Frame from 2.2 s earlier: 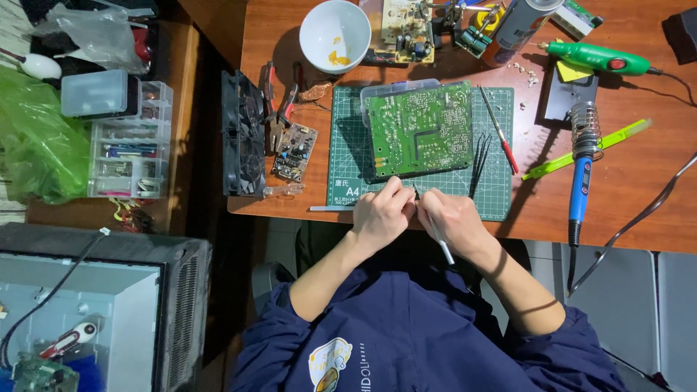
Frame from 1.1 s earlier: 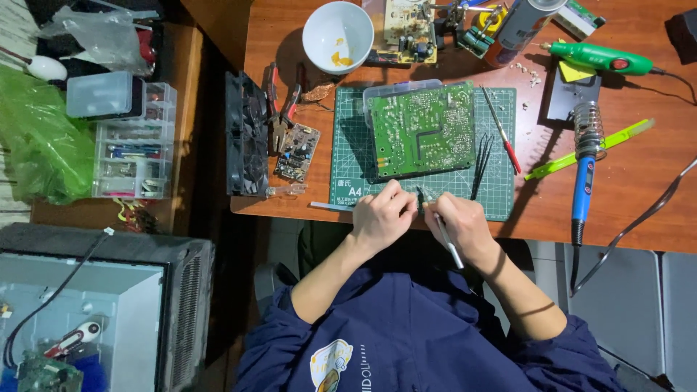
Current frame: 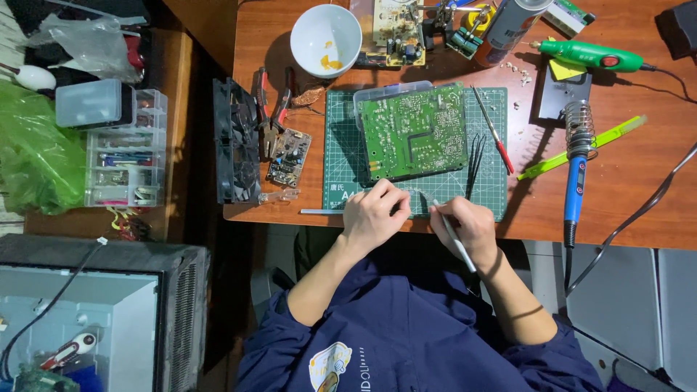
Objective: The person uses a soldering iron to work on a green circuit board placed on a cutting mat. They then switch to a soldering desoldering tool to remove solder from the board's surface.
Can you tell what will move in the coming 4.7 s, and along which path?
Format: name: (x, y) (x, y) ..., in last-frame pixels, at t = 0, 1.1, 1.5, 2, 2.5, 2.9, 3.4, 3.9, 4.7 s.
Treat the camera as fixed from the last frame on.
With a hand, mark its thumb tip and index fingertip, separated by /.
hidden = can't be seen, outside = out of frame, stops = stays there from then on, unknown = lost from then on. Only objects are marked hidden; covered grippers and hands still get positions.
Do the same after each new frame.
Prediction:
silver craft knife: (454, 237) (452, 235) (465, 225) (463, 228) (462, 232) (451, 234) (449, 232) (449, 233) (440, 237)
thin pale gray stick: (326, 211) (325, 212) (325, 211) (325, 212) (325, 213) (325, 212) (326, 214) (327, 227) (329, 224)
right hand: (438, 205)/(441, 213) (438, 204)/(439, 211) (457, 195)/(458, 205) (458, 198)/(459, 206) (457, 200)/(461, 207) (433, 205)/(437, 211) (431, 206)/(436, 211) (429, 206)/(435, 209) (421, 210)/(426, 216)

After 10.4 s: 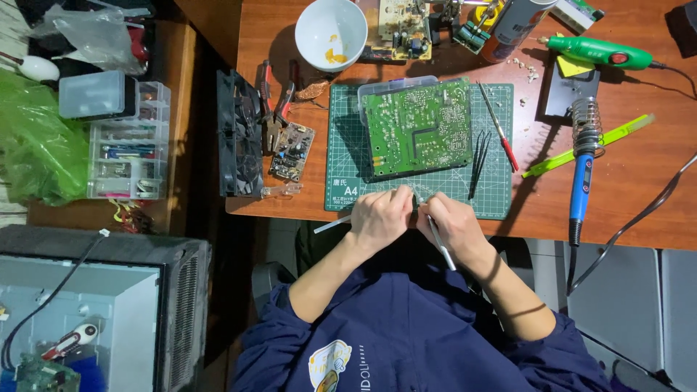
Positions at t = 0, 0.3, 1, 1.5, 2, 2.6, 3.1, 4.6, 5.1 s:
silver craft knife: (438, 237) (438, 236) (432, 230) (436, 237) (438, 233) (441, 237) (440, 237) (464, 223) (440, 233)
right hand: (426, 206)/(429, 216) (424, 205)/(428, 213) (418, 202)/(421, 208) (423, 205)/(428, 216) (426, 201)/(428, 212) (431, 204)/(430, 213) (431, 204)/(430, 213) (453, 195)/(455, 203) (425, 206)/(430, 214)

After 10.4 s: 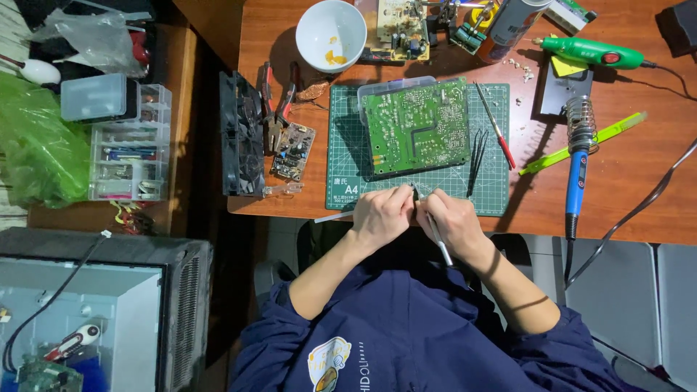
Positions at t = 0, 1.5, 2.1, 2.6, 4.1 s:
silver craft knife: (437, 234) (463, 224) (458, 223) (458, 223) (444, 233)
right hand: (426, 204)/(429, 215) (453, 194)/(455, 199) (447, 197)/(447, 204) (445, 199)/(442, 200) (428, 208)/(429, 209)

